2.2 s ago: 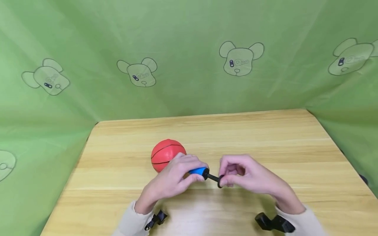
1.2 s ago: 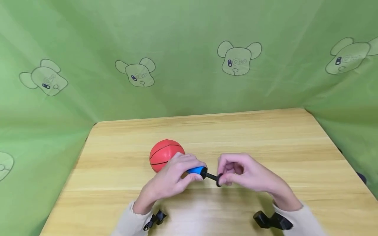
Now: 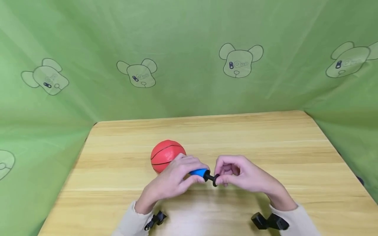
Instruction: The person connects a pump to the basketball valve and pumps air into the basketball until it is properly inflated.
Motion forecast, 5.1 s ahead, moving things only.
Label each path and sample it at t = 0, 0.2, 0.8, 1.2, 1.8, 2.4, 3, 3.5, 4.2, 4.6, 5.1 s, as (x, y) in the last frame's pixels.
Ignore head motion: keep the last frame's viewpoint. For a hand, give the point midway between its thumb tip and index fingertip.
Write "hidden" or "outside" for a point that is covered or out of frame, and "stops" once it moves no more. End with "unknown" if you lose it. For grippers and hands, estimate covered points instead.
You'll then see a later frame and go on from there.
blue hand pump with black plunger: (196, 172) (198, 174) (196, 172) (197, 175) (195, 170) (191, 167) (197, 174) (191, 166) (197, 174) (190, 166) (196, 174)
left hand: (217, 177) (216, 176) (213, 173) (214, 177) (213, 173) (208, 170) (217, 177) (206, 168) (215, 176) (208, 169) (216, 178)
right hand: (227, 180) (234, 182) (234, 181) (230, 182) (234, 179) (246, 184) (226, 180) (251, 184) (228, 180) (248, 182) (226, 181)

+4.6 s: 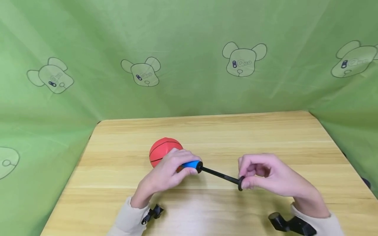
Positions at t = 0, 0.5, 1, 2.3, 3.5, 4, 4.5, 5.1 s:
blue hand pump with black plunger: (193, 165) (198, 173) (192, 165) (198, 171) (199, 173) (197, 167) (199, 172) (194, 166)
left hand: (210, 168) (218, 177) (209, 168) (218, 174) (220, 178) (212, 169) (220, 175) (210, 169)
right hand: (250, 182) (228, 180) (249, 181) (234, 180) (229, 180) (255, 182) (231, 178) (254, 183)

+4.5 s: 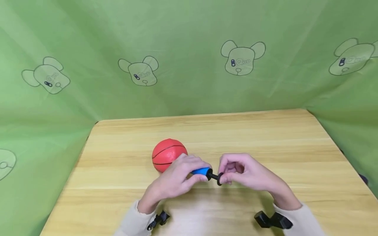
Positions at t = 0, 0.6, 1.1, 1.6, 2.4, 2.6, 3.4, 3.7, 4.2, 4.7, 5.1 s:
blue hand pump with black plunger: (198, 172) (193, 166) (195, 168) (200, 174) (197, 169) (198, 169) (201, 170) (201, 170) (203, 169) (209, 161) (211, 160)
left hand: (219, 175) (209, 169) (212, 170) (220, 178) (212, 171) (215, 172) (216, 172) (220, 174) (218, 167) (199, 155) (200, 153)
right hand: (230, 177) (253, 183) (249, 181) (230, 181) (259, 189) (246, 182) (260, 188) (235, 178) (235, 174) (244, 166) (245, 163)

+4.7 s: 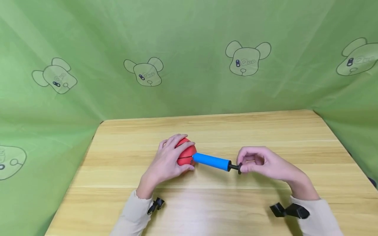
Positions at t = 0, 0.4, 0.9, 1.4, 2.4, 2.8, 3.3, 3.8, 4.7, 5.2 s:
blue hand pump with black plunger: (213, 162) (214, 160) (214, 161) (213, 161) (219, 167) (220, 166) (219, 166) (220, 163) stops
left hand: (203, 156) (204, 154) (204, 154) (204, 153) (208, 155) (211, 157) (210, 156) stops
right hand: (249, 167) (250, 164) (249, 166) (248, 165) (228, 166) (216, 163) (209, 161) stops

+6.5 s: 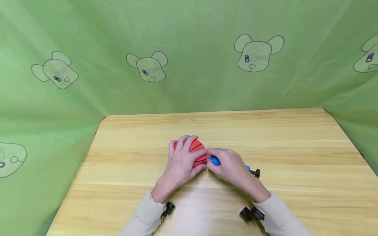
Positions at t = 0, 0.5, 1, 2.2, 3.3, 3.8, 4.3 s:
blue hand pump with black plunger: (230, 165) (231, 165) (232, 166) (233, 167) (236, 171) (261, 174) (253, 167)
right hand: (217, 161) (219, 161) (219, 162) (219, 162) (223, 165) (243, 165) (237, 157)

